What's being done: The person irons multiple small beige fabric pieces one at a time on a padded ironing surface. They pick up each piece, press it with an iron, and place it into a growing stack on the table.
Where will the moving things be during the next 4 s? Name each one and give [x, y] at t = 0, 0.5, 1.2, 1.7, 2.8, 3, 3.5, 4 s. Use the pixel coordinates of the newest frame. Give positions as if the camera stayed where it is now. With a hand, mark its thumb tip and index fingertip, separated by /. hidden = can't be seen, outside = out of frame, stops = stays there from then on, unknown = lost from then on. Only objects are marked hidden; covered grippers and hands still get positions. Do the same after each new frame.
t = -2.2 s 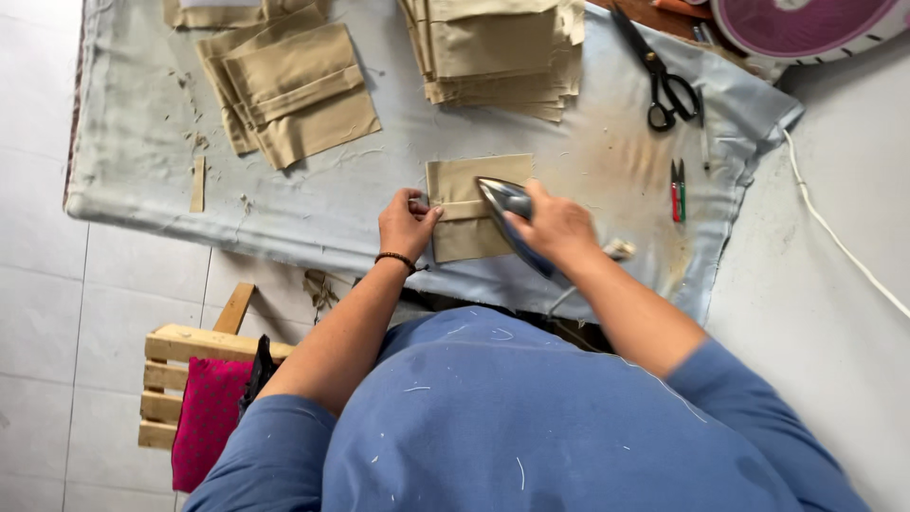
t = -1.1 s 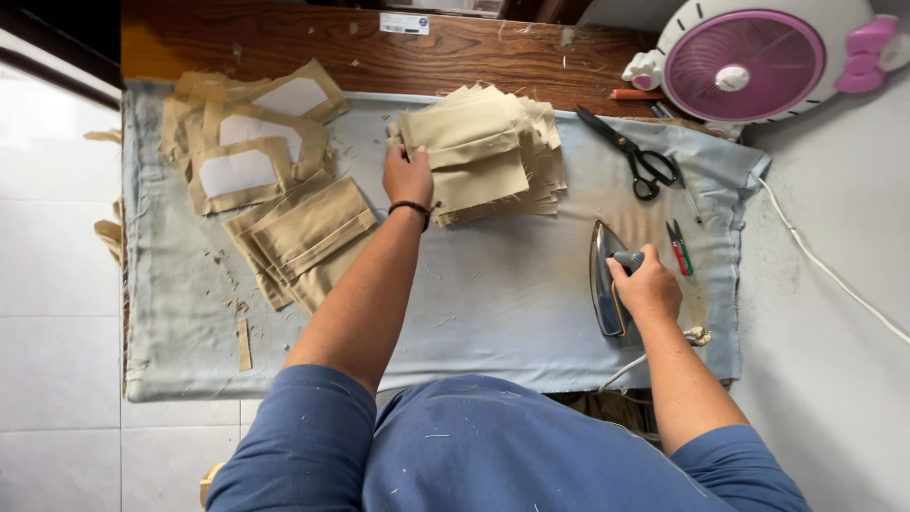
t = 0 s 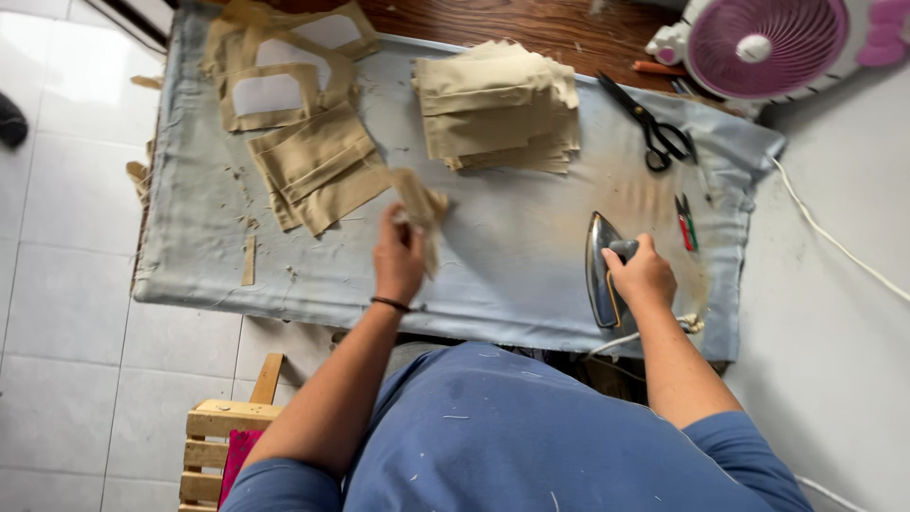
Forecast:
clothes iron: [607, 269] [611, 284] [533, 267] [512, 270] [495, 245] [538, 250] [561, 240] [485, 255]
beige fabric pocket piece: [418, 210] [528, 244] [506, 258] stops
left hand: [417, 232]/[400, 207] [500, 250]/[495, 228] [475, 308]/[482, 273] [462, 315]/[469, 278] [381, 323]/[353, 286] [380, 322]/[352, 286] [381, 320]/[353, 284] [377, 326]/[351, 293]
right hand: [607, 252]/[635, 252] [611, 268]/[638, 264] [531, 255]/[548, 238] [505, 259]/[524, 246] [490, 232]/[509, 217] [538, 236]/[562, 223] [558, 223]/[582, 207] [475, 263]/[483, 240]

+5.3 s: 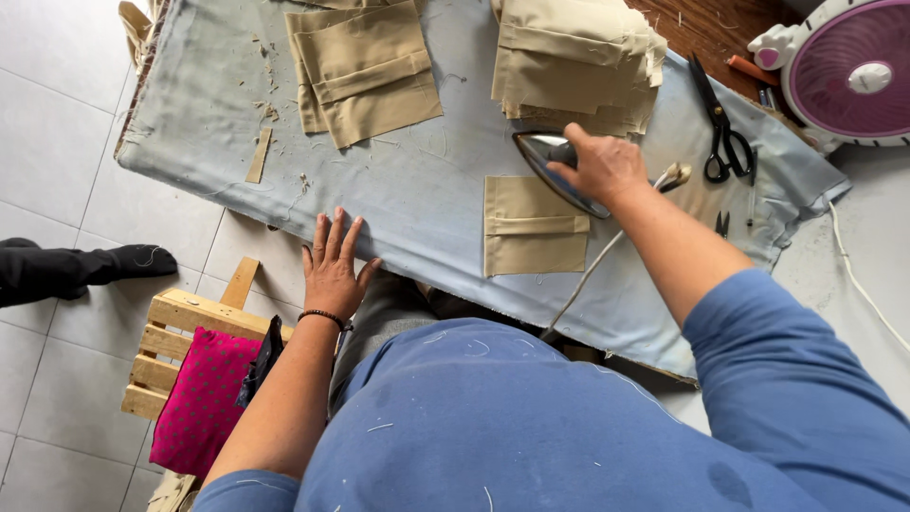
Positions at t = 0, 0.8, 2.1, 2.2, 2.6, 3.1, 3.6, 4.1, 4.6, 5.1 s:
clothes iron: [563, 169] [518, 262] [513, 211] [518, 215] [609, 221] [642, 244] stops
beige fabric pocket piece: [536, 225] [536, 225] [536, 225] [536, 225] [548, 222] [626, 155] [560, 37] stops
beige fabric pocket piece: [370, 74] [370, 74] [370, 74] [370, 74] [370, 74] [370, 74] [370, 74] [368, 82] [395, 91] [560, 211]
left hand: [379, 262]/[359, 219] [378, 261]/[358, 218] [464, 240]/[460, 227] [473, 229]/[464, 217] [506, 224]/[488, 222] [612, 126]/[636, 113] [512, 32]/[494, 6] [325, 99]/[299, 88] [382, 154]/[369, 128] [524, 221]/[521, 193]
right hand: [553, 171]/[577, 148] [504, 282]/[515, 263] [510, 198]/[529, 187] [516, 202]/[536, 189] [614, 206]/[646, 200] [651, 228]/[679, 231] stops

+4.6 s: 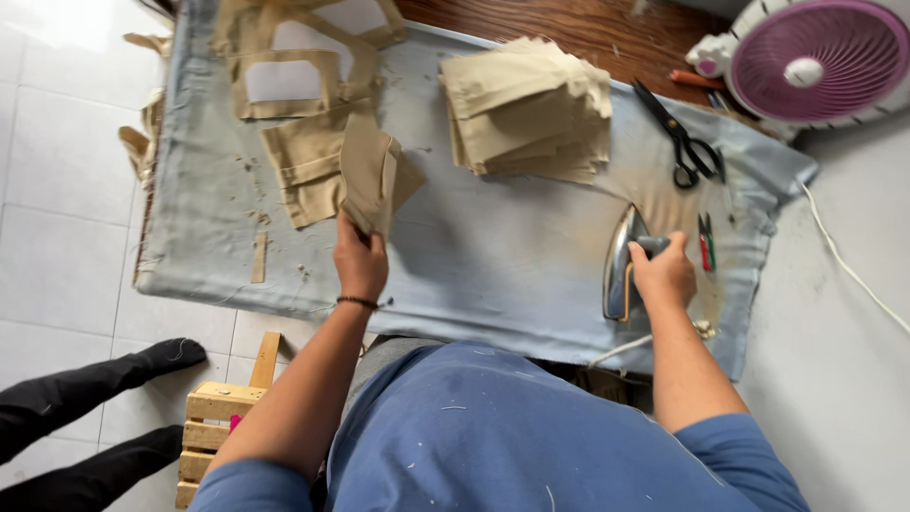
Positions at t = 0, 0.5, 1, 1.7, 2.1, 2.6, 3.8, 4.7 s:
clothes iron: [626, 263] [631, 263] [603, 266] [536, 261] [497, 259] [494, 252] [498, 299] [523, 286]
beige fabric pocket piece: [373, 176] [548, 249] [514, 256] stops
left hand: [372, 233]/[355, 213] [515, 266]/[507, 240] [479, 271]/[475, 249] [476, 314]/[481, 277] [468, 317]/[476, 280] [464, 316]/[477, 282] [444, 310]/[448, 275] [395, 300]/[395, 275]
right hand: [634, 246]/[667, 244] [638, 247]/[668, 244] [601, 254]/[628, 244] [530, 250]/[550, 236] [490, 247]/[507, 235] [489, 237]/[508, 222] [488, 289]/[506, 275] [506, 302]/[523, 285]

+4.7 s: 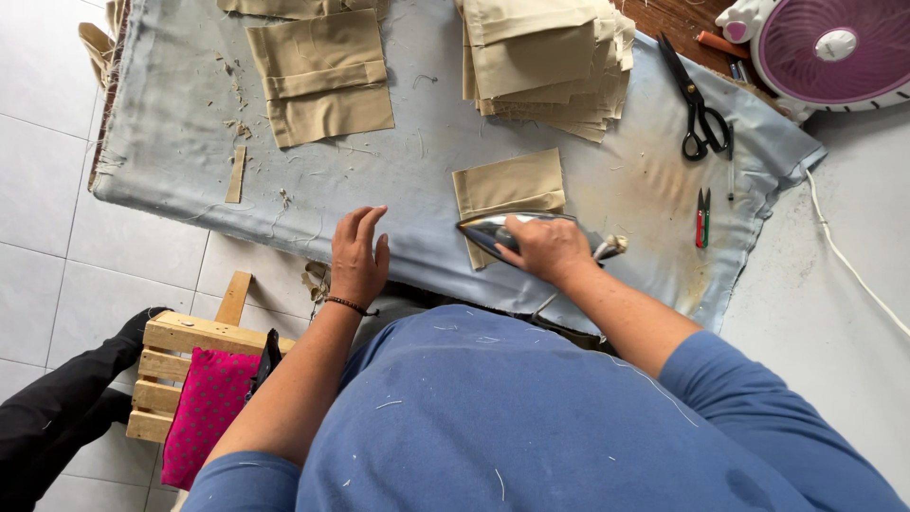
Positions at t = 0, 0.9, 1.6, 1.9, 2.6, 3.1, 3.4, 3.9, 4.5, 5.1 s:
clothes iron: [518, 235] [511, 193] [623, 212] [625, 210] [623, 207] [617, 222] [618, 243] [593, 237] [528, 210] [475, 224]
beige fabric pocket piece: [510, 206] [510, 206] [594, 135] [570, 21] [534, 40] stops
beige fabric pocket piece: [321, 78] [321, 78] [321, 78] [321, 78] [321, 84] [435, 169] [540, 192] [499, 217] [493, 223] [493, 223]
left hand: [381, 236]/[384, 207] [471, 219]/[453, 207] [584, 132]/[599, 109] [521, 10]/outside [292, 96]/[254, 92] [434, 178]/[399, 134] [535, 200]/[509, 174] [455, 219]/[442, 212] [448, 226]/[454, 212] [449, 247]/[439, 208]
right hand: [497, 249]/[517, 234] [504, 180]/[529, 168] [633, 192]/[663, 196] [634, 192]/[660, 198] [636, 189]/[668, 196] [627, 204]/[657, 207] [628, 227]/[657, 228] [592, 224]/[617, 220] [525, 193]/[549, 184] [470, 211]/[490, 199]

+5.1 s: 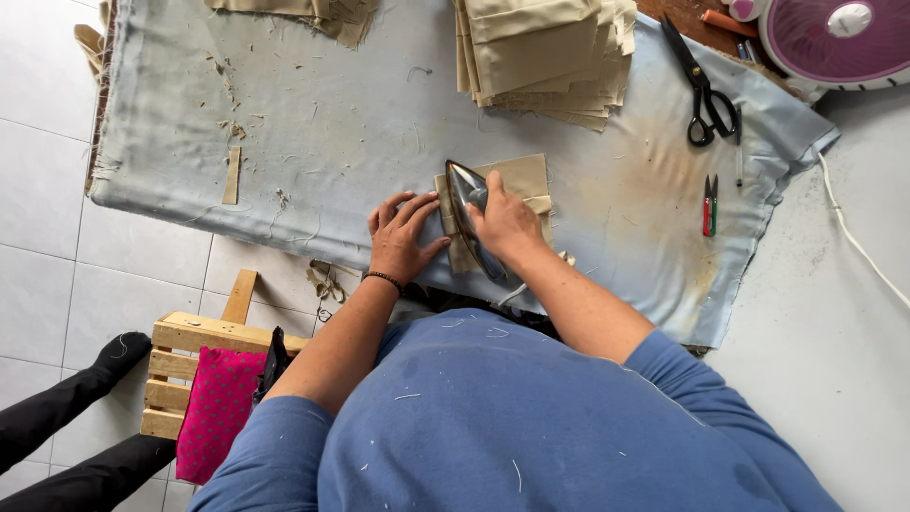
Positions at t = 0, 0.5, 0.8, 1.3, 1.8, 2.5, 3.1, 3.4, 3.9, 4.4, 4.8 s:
clothes iron: [475, 219] [470, 212] [494, 241] [489, 254] [490, 263] [467, 216] [464, 199] [474, 213] [528, 184] [545, 177] [542, 192]
left hand: [449, 242]/[437, 203] [403, 255]/[376, 209] [404, 257]/[378, 208] [404, 258]/[376, 207] [404, 259]/[377, 209] [404, 258]/[377, 209] [410, 243]/[389, 207] [449, 241]/[443, 193] [450, 246]/[445, 198] [445, 249]/[461, 216] [438, 252]/[450, 220]
right hand: [469, 206]/[489, 193] [466, 197]/[487, 183] [485, 250]/[502, 234] [485, 274]/[489, 253] [485, 278]/[494, 255] [464, 215]/[482, 192] [463, 185]/[478, 164] [472, 205]/[488, 190] [529, 173]/[552, 158] [544, 164]/[567, 151] [538, 176]/[560, 161]

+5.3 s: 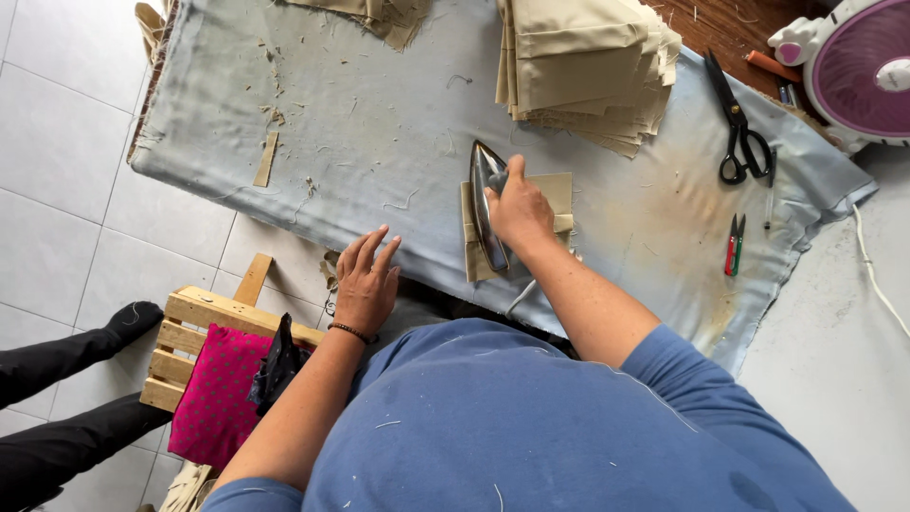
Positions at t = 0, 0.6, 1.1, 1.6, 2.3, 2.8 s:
clothes iron: [491, 205] [579, 209] [689, 271] [729, 282] hidden hidden
beige fabric pocket piece: [518, 226] [513, 226] [557, 228] [693, 55] [580, 41] [611, 46]
left hand: [394, 269]/[398, 239] [465, 229]/[451, 214] [504, 219]/[497, 207] [665, 55]/[684, 15] [558, 28]/[505, 25] [577, 49]/[534, 28]
right hand: [488, 189]/[506, 177] [573, 193]/[597, 185] [683, 256]/[714, 246] [708, 102]/[675, 102] [654, 56]/[652, 87] [616, 66]/[644, 49]

